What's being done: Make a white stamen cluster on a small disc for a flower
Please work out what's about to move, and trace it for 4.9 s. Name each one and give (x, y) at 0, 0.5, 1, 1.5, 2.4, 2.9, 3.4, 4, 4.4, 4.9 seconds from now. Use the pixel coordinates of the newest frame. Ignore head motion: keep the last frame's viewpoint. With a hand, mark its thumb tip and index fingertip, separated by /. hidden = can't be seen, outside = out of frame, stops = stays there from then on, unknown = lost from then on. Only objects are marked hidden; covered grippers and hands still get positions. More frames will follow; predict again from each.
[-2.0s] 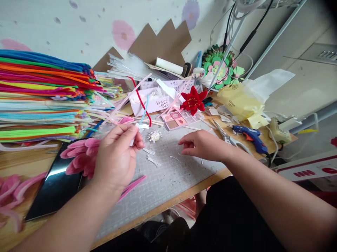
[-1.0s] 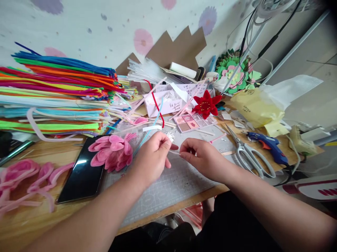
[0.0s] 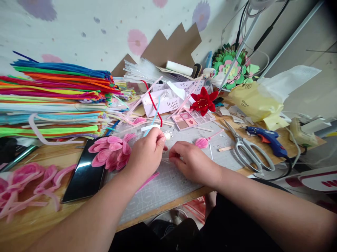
blue hot glue gun: (268, 138) (268, 138) (268, 138) (268, 138) (268, 138) (268, 138) (268, 138) (275, 131) (298, 126) (240, 151)
short white stem stick: (166, 160) (170, 154) (175, 154) (168, 150) (165, 145) (168, 140) (182, 143) (179, 140) (183, 145) (182, 146)
left hand: (164, 138)/(165, 143) (167, 140)/(167, 145) (173, 144)/(173, 148) (164, 137)/(165, 142) (161, 136)/(162, 141) (166, 141)/(166, 146) (174, 144)/(174, 150) (171, 142)/(172, 145) (175, 144)/(176, 151) (181, 147)/(182, 153)
right hand: (173, 158)/(172, 162) (180, 153)/(181, 157) (181, 154)/(180, 155) (177, 154)/(179, 147) (175, 145)/(179, 149) (201, 149)/(198, 150) (262, 147)/(257, 146) (269, 138)/(269, 137) (275, 139)/(279, 140) (224, 175)/(223, 172)

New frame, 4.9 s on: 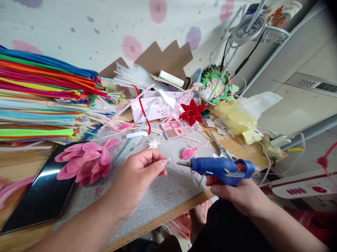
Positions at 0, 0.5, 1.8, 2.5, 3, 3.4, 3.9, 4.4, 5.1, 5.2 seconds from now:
blue hot glue gun: (224, 169) (216, 167) (259, 140) (253, 154) stops
short white stem stick: (167, 161) (170, 166) (170, 161) (168, 158) (168, 159) (170, 160) (169, 161) (175, 171) stops
thin curved white strip: hidden hidden hidden hidden hidden (184, 161) (175, 165) (181, 176) (176, 173) (176, 174)
left hand: (167, 159)/(168, 166) (168, 165)/(171, 170) (167, 160)/(167, 169) (165, 158)/(164, 167) (166, 158)/(166, 168) (169, 161)/(168, 170) (168, 161)/(166, 172) (172, 168)/(172, 177) (167, 172)/(168, 181) (167, 173)/(168, 182)
right hand: (209, 189)/(207, 186) (205, 189)/(209, 190) (241, 149)/(244, 149) (234, 153)/(233, 154) (188, 164)/(186, 166) (185, 162)/(192, 162) (178, 167)/(182, 166) (182, 166)/(180, 169) (175, 178)/(176, 173) (174, 177)/(175, 173)

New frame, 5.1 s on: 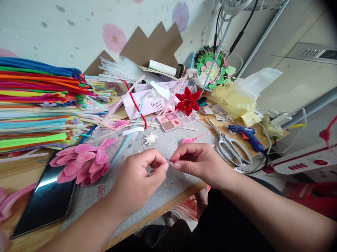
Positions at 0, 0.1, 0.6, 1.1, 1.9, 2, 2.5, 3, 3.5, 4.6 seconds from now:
thin curved white strip: (172, 165) (172, 165) (175, 165) (178, 165) (178, 165) (177, 165) (179, 168) (176, 174) hidden hidden
left hand: (163, 164)/(165, 173) (163, 165)/(166, 173) (167, 167)/(171, 174) (167, 163)/(168, 173) (167, 163)/(167, 172) (167, 162)/(166, 173) (167, 164)/(168, 174) (168, 166)/(168, 176) (168, 167)/(172, 174) (167, 164)/(169, 173)
right hand: (170, 169)/(172, 164) (169, 169)/(171, 164) (171, 165)/(172, 168) (181, 155)/(173, 163) (217, 126)/(219, 133) (219, 126)/(222, 138) (180, 161)/(178, 163) (172, 170)/(175, 168) (176, 164)/(174, 168) (175, 162)/(175, 168)

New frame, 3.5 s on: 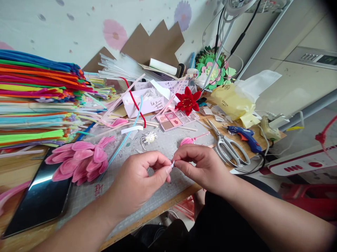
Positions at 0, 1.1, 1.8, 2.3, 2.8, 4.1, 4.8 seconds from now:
short white stem stick: (171, 167) (170, 163) (169, 164) (170, 163) (162, 165) (166, 156) (166, 155)
left hand: (167, 167)/(171, 173) (166, 163)/(168, 172) (164, 166)/(171, 173) (164, 168)/(170, 174) (169, 164)/(171, 170) (167, 154)/(170, 163) (167, 154)/(166, 146)
right hand: (175, 163)/(174, 168) (174, 162)/(174, 167) (172, 165)/(173, 169) (172, 167)/(173, 166) (169, 164)/(177, 162) (186, 148)/(184, 146) (196, 154)/(196, 153)

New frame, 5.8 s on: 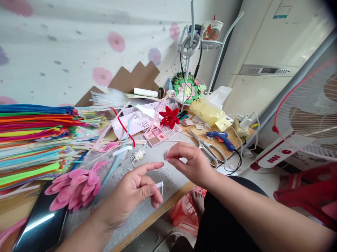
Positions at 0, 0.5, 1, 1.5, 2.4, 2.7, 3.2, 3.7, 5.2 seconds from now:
silver scissors: (204, 147) (204, 147) (204, 147) (204, 147) (204, 147) (204, 147) (204, 147) (202, 147) (176, 201)
short white stem stick: (158, 185) (163, 194) (159, 185) (157, 180) (155, 177) (155, 177) (155, 177) (146, 167) (145, 167)
thin curved white strip: (162, 189) (167, 197) (162, 188) (160, 184) (159, 181) (159, 180) (159, 180) (150, 169) hidden
left hand: (161, 184)/(162, 165) (163, 192)/(167, 170) (161, 182)/(163, 164) (157, 179)/(158, 159) (155, 177)/(157, 161) (156, 176)/(157, 165) (155, 176)/(152, 181) (147, 165)/(146, 172) (148, 166)/(146, 170)
right hand: (169, 159)/(167, 161) (169, 167)/(166, 172) (183, 163)/(185, 169) (189, 171)/(190, 170) (197, 161)/(199, 173) (191, 173)/(193, 170) (194, 173)/(190, 175) (208, 154)/(207, 146) (175, 223)/(174, 218)

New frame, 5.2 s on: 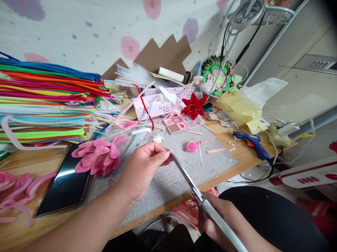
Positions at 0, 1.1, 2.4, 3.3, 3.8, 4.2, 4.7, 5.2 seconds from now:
silver scissors: (200, 198) hidden (256, 154) stops
short white stem stick: (168, 153) (162, 141) (136, 210) (191, 188) (204, 183) (171, 153) (164, 154) (159, 160)
left hand: (172, 152)/(169, 155) (163, 143)/(162, 148) (132, 211)/(136, 221) (190, 210)/(190, 221) (206, 181)/(200, 188) (174, 155)/(170, 161) (167, 153)/(163, 159) (162, 161)/(158, 166)

